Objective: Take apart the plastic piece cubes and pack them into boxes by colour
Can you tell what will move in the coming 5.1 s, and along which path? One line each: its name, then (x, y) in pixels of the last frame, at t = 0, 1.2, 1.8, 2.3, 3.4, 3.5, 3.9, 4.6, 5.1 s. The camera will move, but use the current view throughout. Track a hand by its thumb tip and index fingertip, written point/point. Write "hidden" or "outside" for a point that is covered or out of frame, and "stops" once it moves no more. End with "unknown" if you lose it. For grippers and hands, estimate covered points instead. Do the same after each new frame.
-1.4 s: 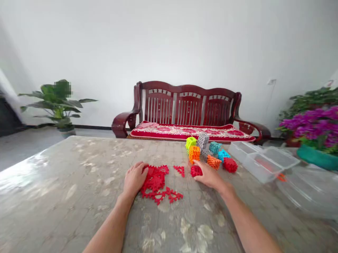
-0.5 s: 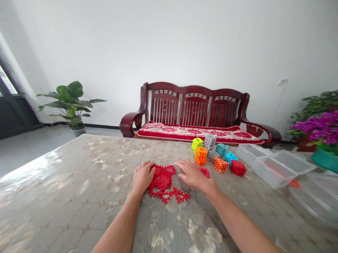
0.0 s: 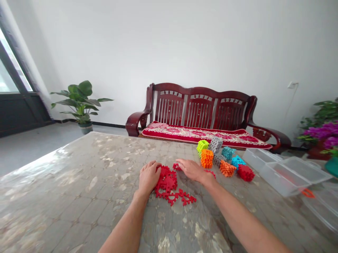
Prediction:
pile of flat red plastic pieces: (167, 182) (167, 182) (167, 182) (167, 182) (171, 177) (174, 175) (181, 168) (177, 170) (178, 172)
red square plastic piece: (177, 167) (209, 170) (209, 172) (210, 173) (210, 173) (210, 173) (210, 173) (210, 173) hidden
left hand: (158, 168)/(161, 166) (158, 168)/(161, 165) (158, 168)/(160, 165) (158, 168)/(160, 165) (174, 193)/(168, 168) (177, 189)/(170, 167) (183, 176)/(177, 160) (161, 172)/(161, 165) (161, 172)/(161, 165)
right hand: (179, 164)/(175, 162) (214, 176)/(208, 160) (212, 181)/(205, 163) (212, 180)/(202, 167) (181, 181)/(182, 168) (183, 177)/(183, 166) (186, 174)/(184, 163) (189, 169)/(184, 156) (190, 167)/(183, 163)

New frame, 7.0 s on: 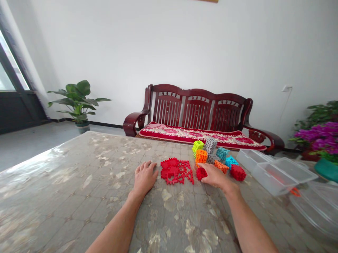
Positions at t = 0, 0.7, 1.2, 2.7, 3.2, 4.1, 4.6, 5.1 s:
red square plastic piece: hidden (172, 163) (172, 163) (204, 168) stops
right hand: (204, 180)/(196, 165) (182, 170)/(176, 166) (176, 165)/(169, 161) (212, 174)/(201, 161) (207, 181)/(198, 162) (199, 177)/(201, 163) (197, 167)/(206, 161) (199, 170)/(204, 162)

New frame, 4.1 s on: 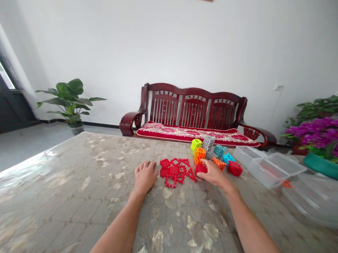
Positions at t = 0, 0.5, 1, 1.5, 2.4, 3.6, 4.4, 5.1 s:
left hand: (155, 170)/(155, 164) (155, 170)/(156, 164) (155, 170)/(155, 164) (155, 170)/(156, 164) (155, 170)/(155, 164) (155, 170)/(155, 164) (160, 172)/(160, 165) (163, 170)/(164, 165)
right hand: (198, 174)/(199, 161) (196, 164)/(204, 159) (198, 168)/(202, 160) (199, 168)/(204, 159) (230, 165)/(243, 160) (226, 162)/(226, 155) (180, 174)/(176, 163) (179, 172)/(176, 162)

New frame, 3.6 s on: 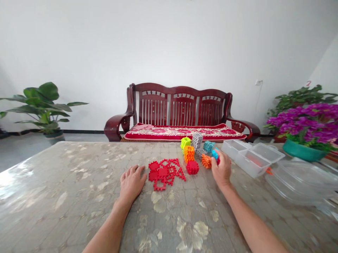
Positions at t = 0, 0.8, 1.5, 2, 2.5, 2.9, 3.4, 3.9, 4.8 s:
red square plastic piece: hidden hidden hidden (165, 170) (171, 163) (193, 160) (192, 164) stops
left hand: (144, 174)/(144, 167) (149, 176)/(149, 168) (152, 174)/(153, 167) (151, 174)/(152, 167) (149, 174)/(150, 167) stops
right hand: (214, 158)/(214, 151) (170, 175)/(165, 164) (169, 173)/(165, 163) (170, 173)/(166, 162) (176, 167)/(174, 157) (198, 160)/(198, 151) (198, 164)/(198, 154) (198, 163)/(196, 155) (156, 164)/(155, 163)

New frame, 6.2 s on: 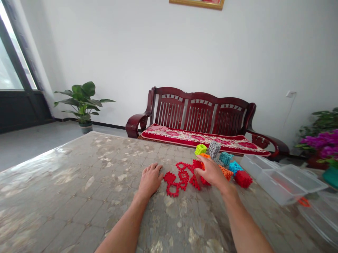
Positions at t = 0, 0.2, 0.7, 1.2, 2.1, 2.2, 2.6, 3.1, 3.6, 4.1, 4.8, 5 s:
red square plastic piece: (198, 165) (208, 170) (208, 172) (208, 172) (208, 172) (208, 172) (208, 172) hidden hidden hidden hidden hidden
red square plastic frame: (183, 176) (183, 176) (183, 176) (183, 176) (180, 170) (177, 173) (177, 172) (200, 167) (209, 170) (209, 172) (209, 172) hidden
red square plastic frame: (181, 166) (181, 166) (181, 166) (181, 166) (181, 166) (181, 166) (181, 166) (181, 166) (181, 166) (181, 166) (177, 167) (188, 163)
right hand: (198, 168)/(195, 157) (212, 174)/(206, 160) (213, 176)/(206, 161) (187, 175)/(184, 172) (183, 171)/(177, 165) (183, 172)/(176, 164) (177, 180)/(174, 165) (200, 173)/(195, 156) (215, 177)/(206, 161) (188, 170)/(183, 165) (178, 169)/(178, 160) (190, 167)/(188, 152)

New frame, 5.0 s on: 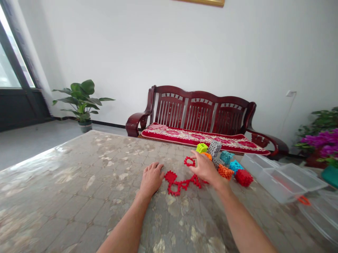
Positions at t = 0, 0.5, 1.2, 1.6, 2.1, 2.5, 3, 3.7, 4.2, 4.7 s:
red square plastic frame: (190, 162) (209, 168) (209, 171) (209, 171) (209, 171) (209, 171) hidden hidden hidden hidden
solid red square plastic piece: (171, 177) (171, 177) (169, 176) (174, 167) (176, 166) (175, 169) (208, 165) (208, 169) stops
right hand: (192, 166)/(190, 151) (216, 173)/(209, 155) (170, 177)/(170, 170) (177, 166)/(174, 164) (176, 171)/(177, 165) (179, 173)/(176, 165) (214, 169)/(207, 153) (213, 177)/(205, 157) (204, 170)/(212, 161) (205, 168)/(211, 159)

